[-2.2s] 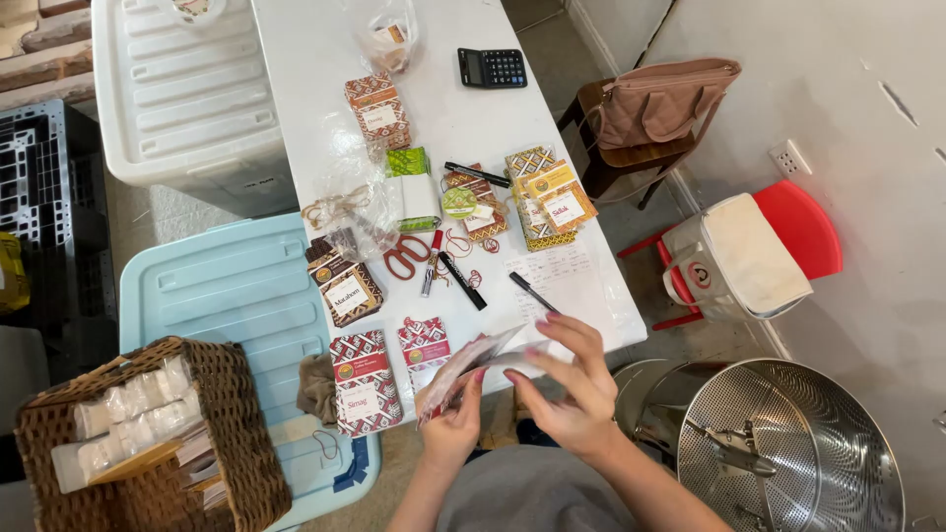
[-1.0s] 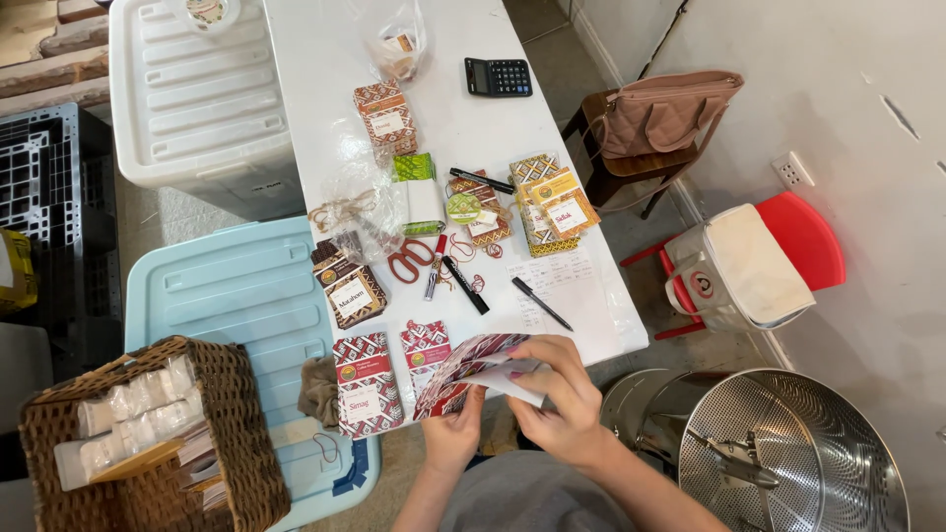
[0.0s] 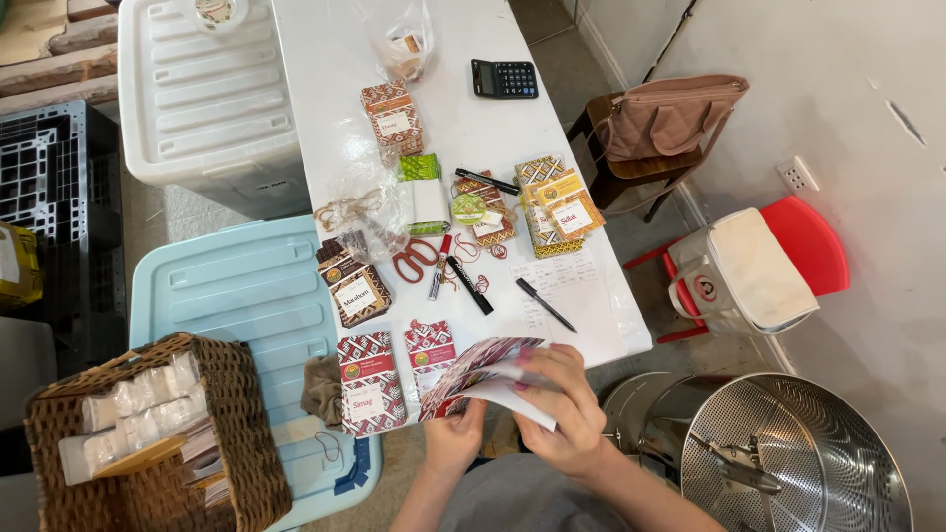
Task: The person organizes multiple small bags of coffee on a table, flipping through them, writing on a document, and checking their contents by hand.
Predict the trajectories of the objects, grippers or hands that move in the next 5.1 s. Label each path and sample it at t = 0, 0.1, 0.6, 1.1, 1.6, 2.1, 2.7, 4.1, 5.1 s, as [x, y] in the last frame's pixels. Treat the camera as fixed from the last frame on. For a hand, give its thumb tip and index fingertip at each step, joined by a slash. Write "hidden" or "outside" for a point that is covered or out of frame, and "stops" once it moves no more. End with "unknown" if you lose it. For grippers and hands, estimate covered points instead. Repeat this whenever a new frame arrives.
right hand: [508, 394]/[519, 387] [513, 386]/[532, 388] [512, 384]/[524, 388] [511, 389]/[528, 384] [516, 384]/[535, 359] [507, 396]/[514, 387] [505, 389]/[509, 377] [509, 400]/[517, 394] [511, 416]/[520, 410]

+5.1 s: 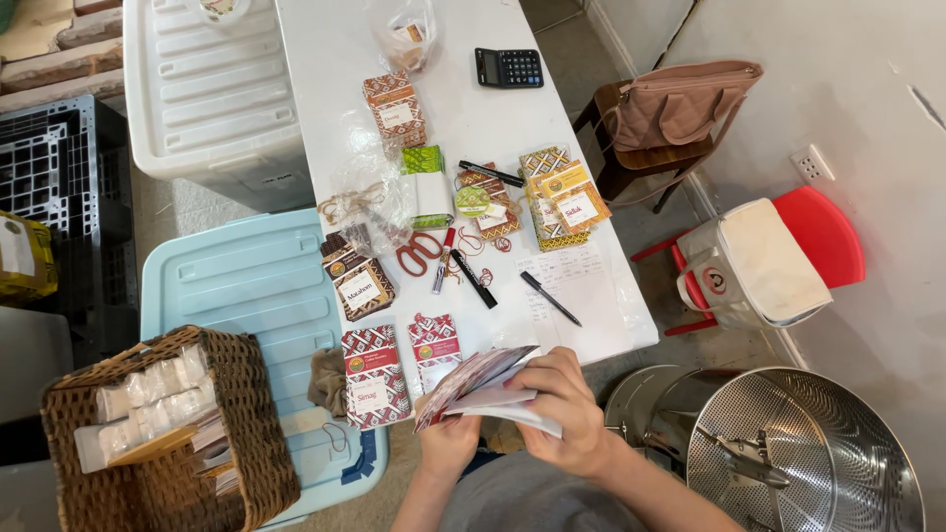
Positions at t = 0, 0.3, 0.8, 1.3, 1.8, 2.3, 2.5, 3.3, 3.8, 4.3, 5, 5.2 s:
stack of red patterned coffee labels: [476, 386] [476, 386] [478, 383] [479, 380] [477, 379] [476, 376] [472, 364] [439, 385] [409, 386] [440, 381] [471, 374] [473, 375]
small batch of red patterned coffee labels: hidden hidden hidden hidden hidden hidden hidden [500, 367] [498, 347] [491, 329] stops
left hand: [487, 390]/[480, 364] [484, 388]/[479, 363] [483, 385]/[481, 361] [492, 384]/[484, 358] [487, 381]/[480, 359] [490, 381]/[481, 358] [491, 380]/[479, 359] [451, 394]/[452, 390] [414, 392]/[407, 375] [459, 401]/[453, 384] [484, 399]/[474, 376] [488, 394]/[472, 369]
right hand: [510, 412]/[520, 406] [518, 412]/[516, 394] [521, 408]/[519, 393] [512, 402]/[528, 401] [518, 400]/[523, 393] [501, 390]/[511, 381] [509, 364]/[514, 329] [503, 355]/[496, 343] [502, 339]/[513, 314] [467, 364]/[466, 325] [500, 365]/[498, 360] [502, 363]/[502, 359]

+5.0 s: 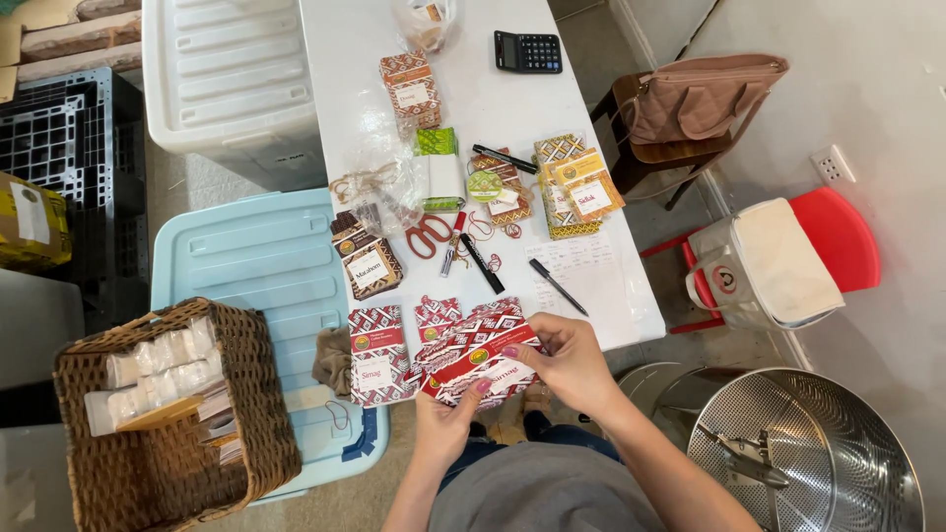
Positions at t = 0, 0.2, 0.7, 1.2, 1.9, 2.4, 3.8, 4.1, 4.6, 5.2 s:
stack of red patterned coffee labels: [476, 356] [478, 357] [479, 371] [469, 364] [456, 363] [457, 365] [457, 360] [455, 362] [461, 368] [462, 365]
left hand: [487, 382]/[479, 359] [491, 377]/[477, 352] [501, 378]/[471, 352] [486, 377]/[440, 352] [468, 375]/[422, 352] [479, 371]/[445, 351] [469, 368]/[435, 347] [473, 373]/[438, 354] [472, 376]/[446, 359] [482, 374]/[445, 351]
right hand: [506, 348]/[504, 343] [508, 346]/[507, 342] [514, 354]/[540, 324] [545, 384]/[516, 369] [519, 368]/[511, 337] [524, 355]/[518, 302] [507, 387]/[507, 362] [511, 397]/[507, 378] [512, 394]/[516, 381] [515, 376]/[514, 359]

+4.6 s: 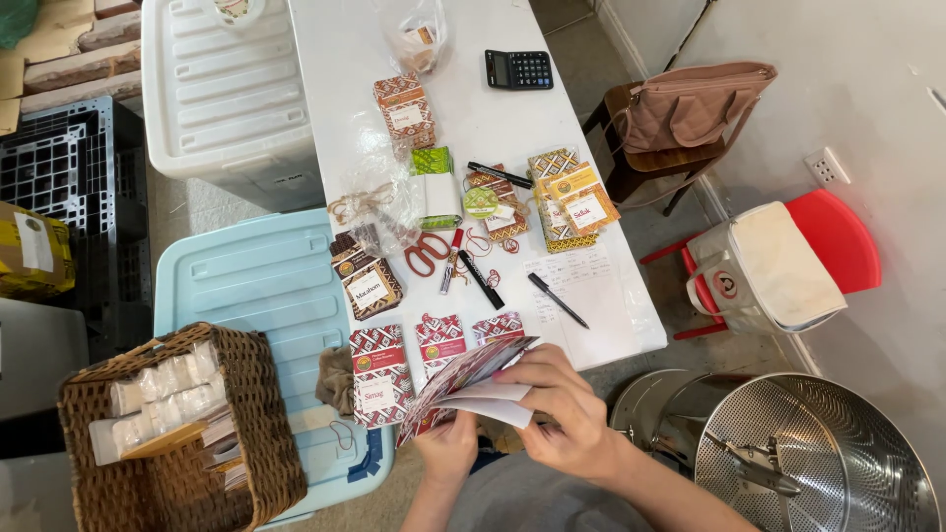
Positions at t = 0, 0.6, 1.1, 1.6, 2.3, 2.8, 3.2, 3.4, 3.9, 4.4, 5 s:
left hand: [474, 392]/[447, 376] [482, 390]/[445, 368] [484, 392]/[450, 371] [483, 392]/[442, 372] [487, 402]/[447, 383] [485, 397]/[448, 374] [486, 396]/[445, 376] [485, 397]/[440, 377] [484, 396]/[448, 378] [488, 443]/[459, 426] [463, 499]/[439, 486]
right hand: [510, 412]/[514, 400] [513, 395]/[512, 377] [517, 404]/[540, 399] [521, 416]/[525, 403] [519, 414]/[541, 411] [519, 404]/[521, 397] [521, 420]/[523, 405] [520, 413]/[523, 403] [521, 401]/[522, 396] [517, 412]/[522, 407] [514, 407]/[556, 390]

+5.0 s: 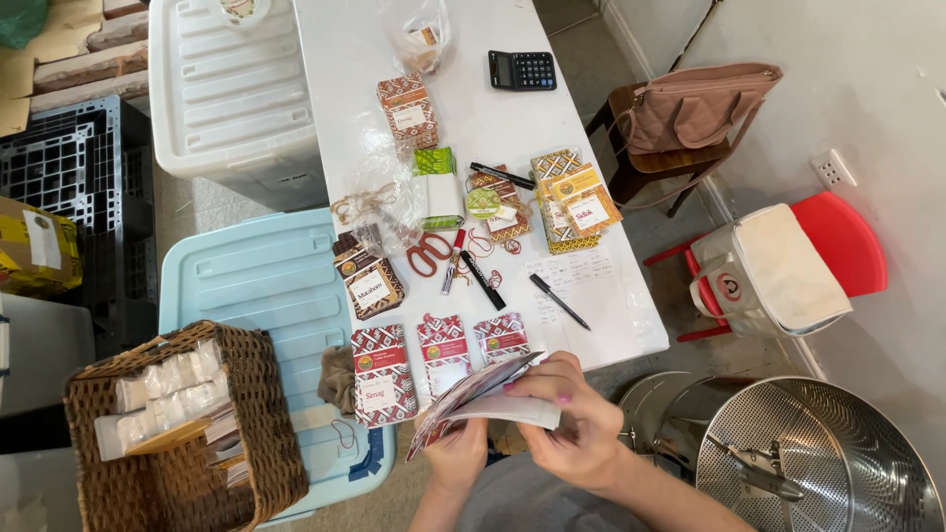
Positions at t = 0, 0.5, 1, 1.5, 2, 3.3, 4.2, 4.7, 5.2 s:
stack of red patterned coffee labels: [471, 399] [473, 402] [473, 401] [474, 401] [472, 400] [465, 371] [417, 374] [417, 371] [457, 368]
left hand: [464, 499]/[440, 486] [489, 496]/[461, 478] [487, 400]/[454, 378] [484, 426]/[459, 414] [481, 462]/[452, 448] [493, 389]/[473, 367] [441, 385]/[413, 369] [441, 380]/[416, 366] [486, 389]/[466, 369]
right hand: [514, 408]/[554, 393] [521, 419]/[525, 414] [527, 431]/[523, 417] [530, 421]/[524, 405] [520, 425]/[525, 414] [519, 344]/[526, 289] [533, 345]/[541, 324] [526, 345]/[540, 319] [482, 352]/[479, 332]

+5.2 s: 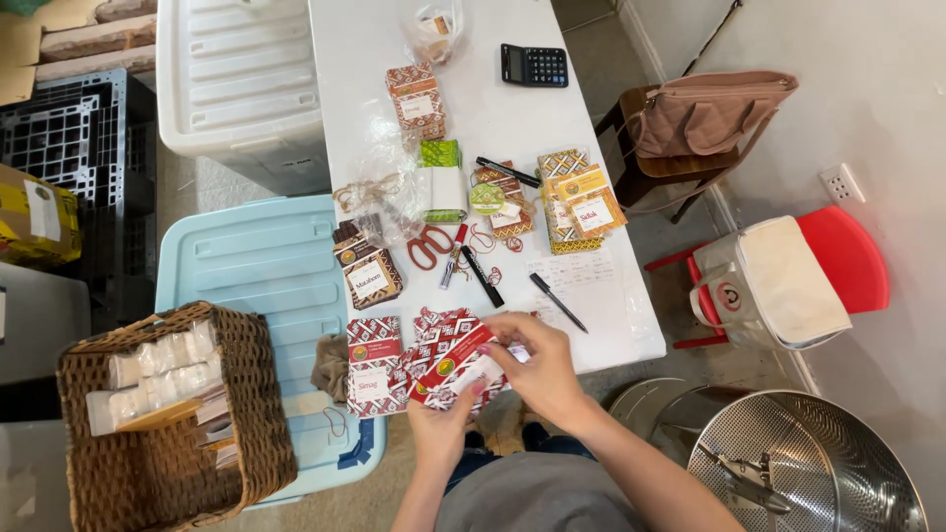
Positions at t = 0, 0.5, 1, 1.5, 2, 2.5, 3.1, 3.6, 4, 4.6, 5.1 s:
stack of red patterned coffee labels: [454, 361] [470, 382] [469, 384] [464, 387] [463, 388] [467, 395] [466, 396] stops
left hand: [481, 383]/[463, 362] [497, 405]/[483, 374] [491, 396]/[479, 376] [478, 395]/[464, 377] [473, 394]/[454, 369] [478, 399]/[464, 380] [475, 397]/[462, 378] [466, 393]/[452, 374] [472, 399]/[457, 379] [458, 396]/[457, 376] [460, 391]/[459, 375]
right hand: [480, 346]/[479, 325] [507, 365]/[506, 360] [511, 387]/[529, 374] [520, 386]/[512, 338] [545, 420]/[509, 400] [504, 410]/[517, 379] [531, 409]/[510, 357] [535, 405]/[502, 418] [516, 402]/[504, 360] [522, 397]/[505, 350] [510, 397]/[501, 393]

